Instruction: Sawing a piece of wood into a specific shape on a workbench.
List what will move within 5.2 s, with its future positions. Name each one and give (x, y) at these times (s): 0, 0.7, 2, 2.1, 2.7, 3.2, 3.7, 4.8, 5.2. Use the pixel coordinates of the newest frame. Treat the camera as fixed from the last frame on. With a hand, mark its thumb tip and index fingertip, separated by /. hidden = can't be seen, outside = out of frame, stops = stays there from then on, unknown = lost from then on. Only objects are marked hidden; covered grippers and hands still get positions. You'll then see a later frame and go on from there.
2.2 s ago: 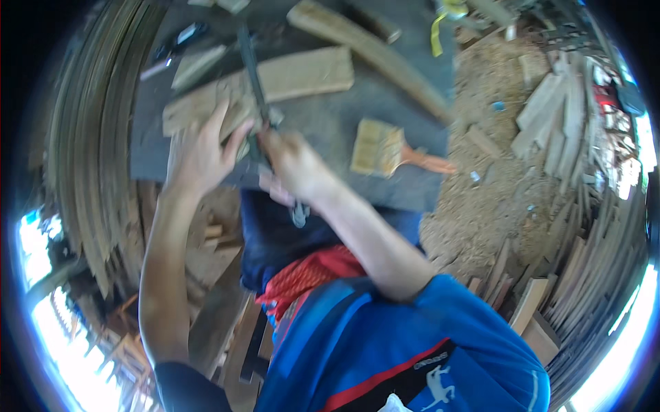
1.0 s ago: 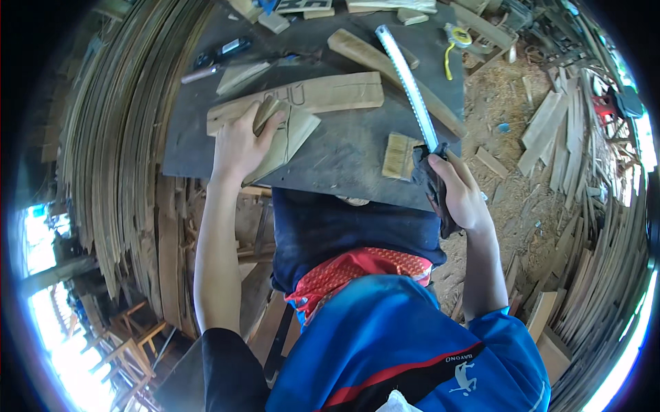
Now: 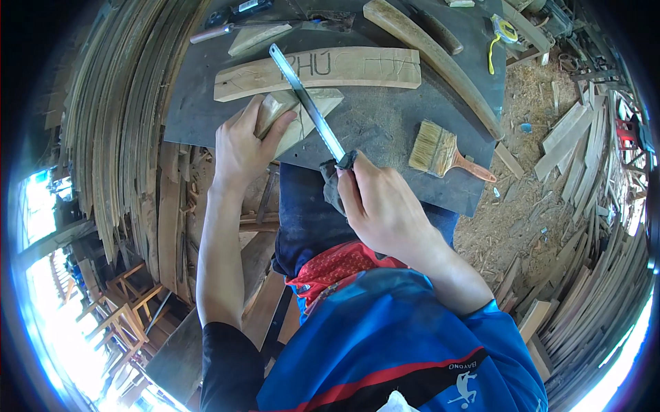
hacksaw blade with cloth-wrapped handle: (321, 124) (348, 118) (401, 124) (410, 123) (419, 129) (392, 123) (426, 99) (375, 63) (372, 73)
flat wooden block with drawn outline: (294, 115) (313, 114) (311, 124) (328, 116) (322, 110) (325, 134) (338, 154) (352, 62) (351, 61)
left hand: (293, 116)/(270, 101) (325, 113)/(298, 90) (283, 81)/(286, 99) (295, 72)/(302, 82) (260, 107)/(292, 98) (256, 127)/(290, 114) (269, 127)/(288, 126) (324, 18)/(315, 34) (328, 14)/(317, 34)
right hand: (341, 176)/(355, 177) (352, 172)/(358, 166) (411, 178)/(419, 197) (416, 179)/(426, 198) (417, 180)/(428, 198) (397, 172)/(412, 192) (433, 163)/(435, 181) (391, 105)/(403, 117) (384, 113)/(396, 125)

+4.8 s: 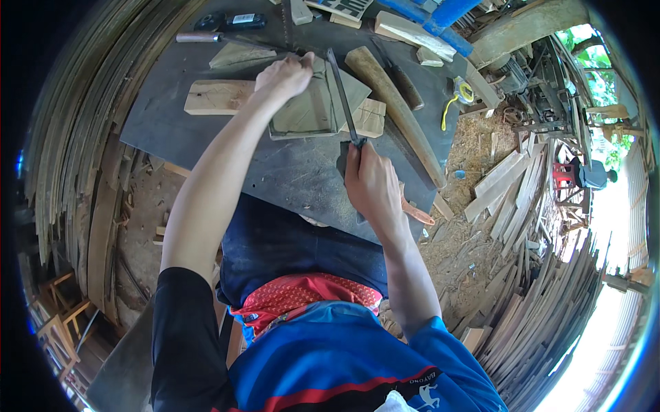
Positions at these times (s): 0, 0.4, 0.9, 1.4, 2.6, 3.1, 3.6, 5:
hacksaw blade with cloth-wrapped handle: (345, 108) (339, 117) (338, 127) (342, 185) (364, 176) (387, 184) (398, 202) (326, 154)
flat wooden block with drawn outline: (318, 101) (318, 100) (316, 103) (316, 102) (332, 97) (336, 99) (310, 132) (287, 135)
left hand: (307, 53)/(291, 66) (313, 50)/(293, 66) (311, 47)/(290, 60) (311, 46)/(291, 59) (335, 85)/(314, 72) (328, 146)/(333, 104) (326, 160)/(328, 130) (299, 113)/(289, 99)
right hand: (352, 150)/(359, 161) (343, 156)/(351, 168) (339, 163)/(346, 175) (338, 225)/(347, 225) (366, 228)/(377, 231) (389, 222)/(403, 224) (402, 254)/(408, 254) (325, 214)/(328, 193)

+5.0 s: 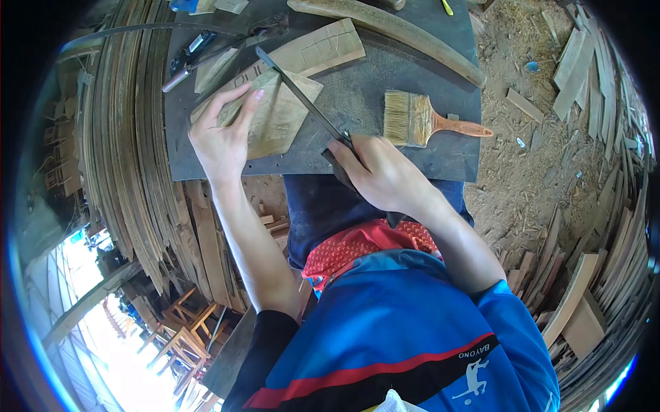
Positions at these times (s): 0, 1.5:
hacksaw blade with cloth-wrapped handle: (312, 108) (327, 89)
flat wooden block with drawn outline: (266, 113) (294, 166)
left hand: (261, 91)/(249, 84) (286, 137)/(282, 128)
right hand: (343, 166)/(334, 144) (320, 147)/(337, 139)

